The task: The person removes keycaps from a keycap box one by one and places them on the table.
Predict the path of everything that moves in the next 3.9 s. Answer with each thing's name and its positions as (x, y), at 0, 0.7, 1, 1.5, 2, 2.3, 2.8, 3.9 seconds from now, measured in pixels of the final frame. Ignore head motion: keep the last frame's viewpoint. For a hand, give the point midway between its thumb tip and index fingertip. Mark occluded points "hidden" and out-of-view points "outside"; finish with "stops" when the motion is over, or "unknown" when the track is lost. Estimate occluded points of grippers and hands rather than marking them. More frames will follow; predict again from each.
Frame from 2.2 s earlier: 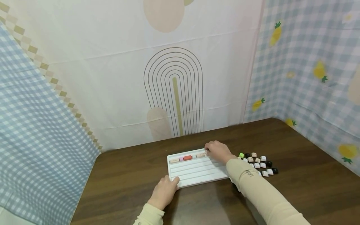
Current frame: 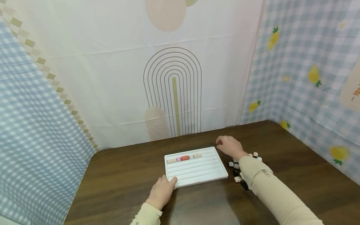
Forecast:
wide peach keycap: (197, 156) (196, 155) (196, 155) (200, 148) (226, 138) (251, 141) (263, 154) hidden
right hand: (218, 145) (198, 155) (198, 155) (200, 148) (226, 138) (250, 141) (266, 155) (242, 144)

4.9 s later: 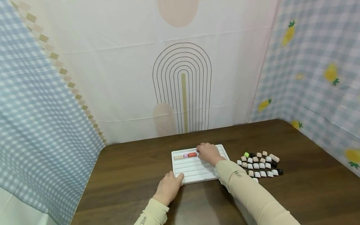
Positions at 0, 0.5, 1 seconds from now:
small white keycap: (198, 154) (198, 153) (214, 142)
right hand: (200, 154) (200, 153) (212, 142)

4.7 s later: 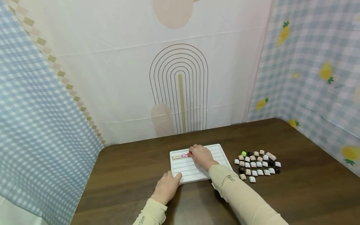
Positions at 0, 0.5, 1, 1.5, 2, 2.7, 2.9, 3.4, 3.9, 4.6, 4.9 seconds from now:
wide red keycap: (190, 154) (203, 145) (246, 155) (262, 178) stops
small pink keycap: (184, 156) (184, 156) (184, 156) (184, 156) (184, 156) (184, 156) (184, 156) (183, 155) (183, 154) (206, 145) (242, 155)
right hand: (192, 153) (205, 145) (246, 156) (261, 178) (263, 176) (221, 153) (204, 152) (185, 154) (184, 155) (206, 147) (240, 154)

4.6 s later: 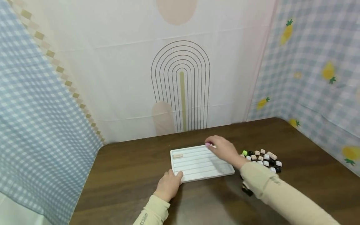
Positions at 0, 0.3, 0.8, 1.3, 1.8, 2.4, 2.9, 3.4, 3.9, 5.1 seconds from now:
small pink keycap: (208, 144) (245, 154) (275, 175) (274, 177) stops
wide beige keycap: (178, 156) (178, 156) (178, 156) (178, 156) (178, 156) (178, 156) (177, 156) (176, 156) (179, 151) (282, 169)
right hand: (208, 146) (242, 154) (273, 174) (271, 178) (266, 166) (208, 148) (181, 155) (179, 155) (183, 151) (279, 166)

